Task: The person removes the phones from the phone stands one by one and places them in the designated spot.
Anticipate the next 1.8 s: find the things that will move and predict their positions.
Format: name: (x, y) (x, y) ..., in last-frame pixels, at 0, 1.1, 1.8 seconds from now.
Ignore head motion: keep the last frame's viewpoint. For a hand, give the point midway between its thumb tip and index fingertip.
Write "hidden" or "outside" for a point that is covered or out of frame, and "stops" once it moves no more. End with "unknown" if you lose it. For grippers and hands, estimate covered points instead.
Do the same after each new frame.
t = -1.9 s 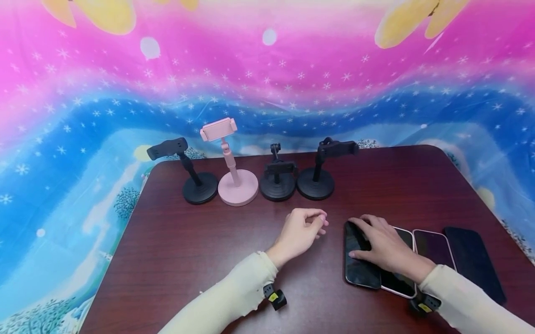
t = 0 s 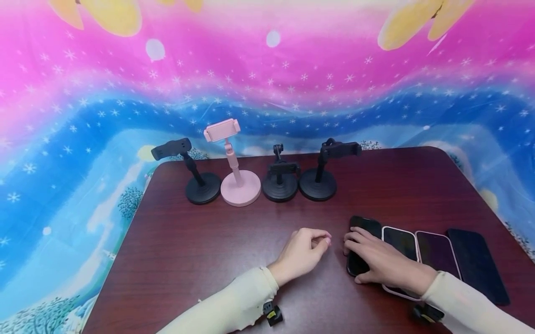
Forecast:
black smartphone: (365, 247) (369, 251) (375, 253)
right hand: (354, 271) (367, 280) (363, 277)

